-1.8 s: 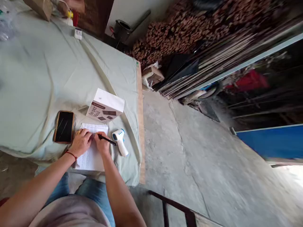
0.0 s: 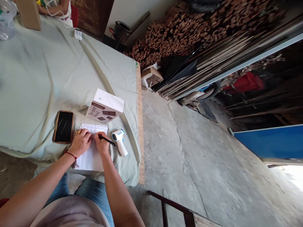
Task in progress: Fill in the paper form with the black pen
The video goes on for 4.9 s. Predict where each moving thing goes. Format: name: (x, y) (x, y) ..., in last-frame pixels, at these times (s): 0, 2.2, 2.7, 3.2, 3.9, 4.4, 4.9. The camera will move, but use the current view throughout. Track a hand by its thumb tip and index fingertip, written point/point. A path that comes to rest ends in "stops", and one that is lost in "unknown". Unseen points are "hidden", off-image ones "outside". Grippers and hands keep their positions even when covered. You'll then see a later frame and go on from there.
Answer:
black pen: (107, 140) (94, 143) stops
white and blue infrared thermometer: (120, 141) (119, 139) (116, 131) (108, 125) (108, 124) (112, 128) (120, 136)
left hand: (91, 137)/(92, 137) (91, 114)/(93, 104) (90, 107)/(91, 109) (90, 107)/(91, 108) (92, 108)/(92, 107) (91, 109)/(90, 106) (91, 111)/(86, 100)
right hand: (97, 134)/(96, 135) (111, 141)/(113, 134) (114, 132)/(109, 134) (106, 126)/(104, 122) (106, 125)/(108, 124) (110, 129)/(109, 126) (117, 140)/(119, 138)

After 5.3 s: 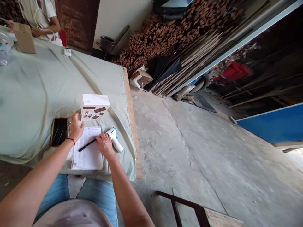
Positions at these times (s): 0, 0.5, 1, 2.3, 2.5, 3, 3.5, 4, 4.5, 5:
black pen: (89, 144) (107, 137) (100, 138) stops
left hand: (83, 123)/(80, 114) (85, 139)/(86, 138) (86, 140)/(87, 138) (85, 140)/(87, 138) (85, 140)/(87, 138) (85, 140)/(87, 138) (85, 141)/(88, 138) (85, 141)/(87, 139) (82, 141)/(86, 139) (82, 139)/(85, 137)
right hand: (98, 139)/(94, 139) (98, 137)/(98, 136) (92, 137)/(93, 140) (92, 138)/(93, 139) (93, 138)/(93, 139) (93, 138)/(93, 139) (94, 138)/(94, 139) (93, 138)/(93, 140) stops

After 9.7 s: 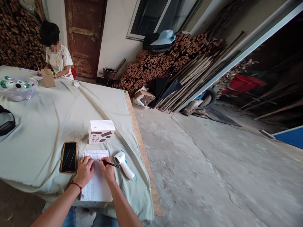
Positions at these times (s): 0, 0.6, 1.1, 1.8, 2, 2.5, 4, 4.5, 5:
black pen: (111, 163) (111, 164) (111, 163) (110, 163) (110, 164) (110, 164) (110, 158) (108, 158) (105, 156)

